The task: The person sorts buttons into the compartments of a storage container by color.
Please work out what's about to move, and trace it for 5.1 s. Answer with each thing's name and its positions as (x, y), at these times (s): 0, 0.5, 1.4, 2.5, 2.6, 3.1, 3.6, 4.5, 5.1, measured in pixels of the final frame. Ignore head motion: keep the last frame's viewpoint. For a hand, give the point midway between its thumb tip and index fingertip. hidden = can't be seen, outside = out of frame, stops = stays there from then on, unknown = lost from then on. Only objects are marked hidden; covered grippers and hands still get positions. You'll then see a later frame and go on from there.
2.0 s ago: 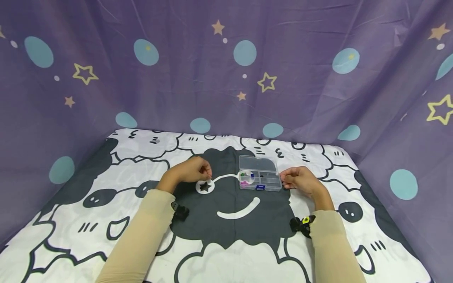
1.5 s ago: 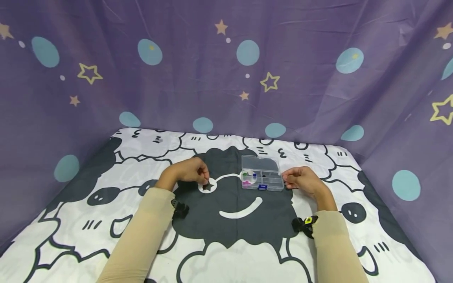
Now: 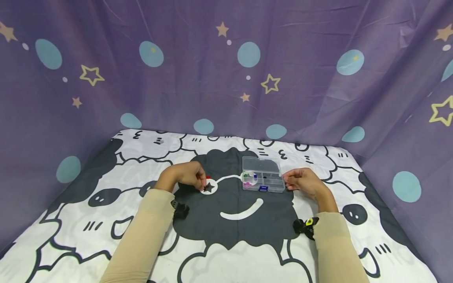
small black button: (205, 187) (207, 183) (224, 173) (260, 171) (263, 172) (271, 174) (266, 177) stops
left hand: (197, 189) (199, 184) (217, 173) (253, 171) (256, 172) (264, 174) (259, 172) (221, 170) (202, 180)

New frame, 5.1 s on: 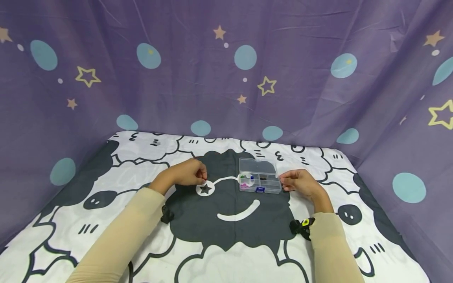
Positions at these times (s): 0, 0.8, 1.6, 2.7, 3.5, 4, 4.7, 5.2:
small black button: hidden (206, 187) (205, 186) (215, 175) (237, 171) (250, 174) (263, 176) (265, 176)
left hand: (199, 182) (198, 188) (197, 188) (209, 177) (231, 173) (243, 175) (256, 177) (257, 176)

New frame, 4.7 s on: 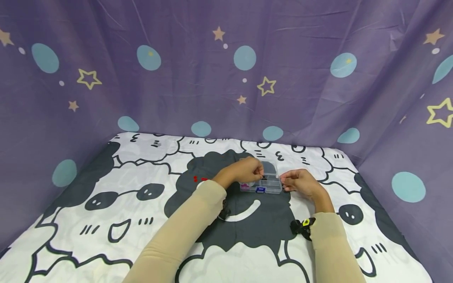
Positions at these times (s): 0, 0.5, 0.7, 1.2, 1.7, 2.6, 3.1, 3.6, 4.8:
small red button: (195, 178) (195, 178) (195, 178) (195, 178) (195, 178) (195, 178) (196, 177) (195, 177) (209, 171)
left hand: (256, 177) (258, 176) (258, 176) (251, 173) (225, 170) (189, 175) (190, 177) (188, 177) (204, 172)

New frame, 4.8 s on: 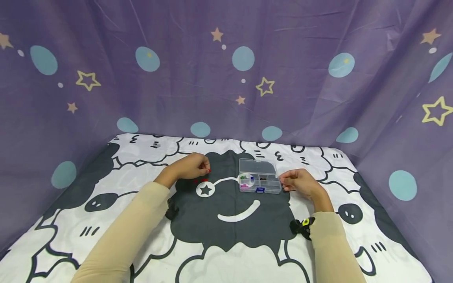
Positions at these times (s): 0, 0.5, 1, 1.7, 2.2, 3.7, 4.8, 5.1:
small red button: (209, 171) (226, 172) (241, 171) (259, 176) (265, 181) (262, 186) stops
left hand: (203, 172) (220, 172) (235, 173) (252, 176) (259, 181) (212, 178) (189, 181) (190, 182)

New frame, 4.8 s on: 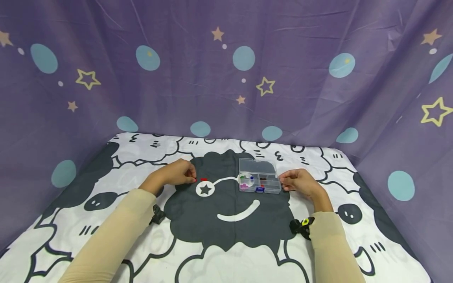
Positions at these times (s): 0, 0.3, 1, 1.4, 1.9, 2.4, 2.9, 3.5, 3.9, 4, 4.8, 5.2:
small red button: (195, 180) (196, 181) (196, 181) (196, 180) (204, 177) (215, 176) (226, 175) (240, 177) (252, 179) (254, 179) (265, 182) (264, 185)
left hand: (189, 181) (189, 181) (190, 182) (189, 180) (199, 176) (209, 176) (219, 176) (234, 177) (245, 179) (247, 179) (259, 182) (260, 181)

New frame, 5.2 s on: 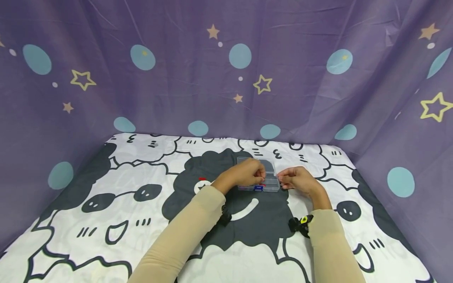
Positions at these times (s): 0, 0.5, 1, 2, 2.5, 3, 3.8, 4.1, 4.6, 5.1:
left hand: (258, 180) (248, 178) (233, 176) (206, 170) (199, 172) (197, 174) stops

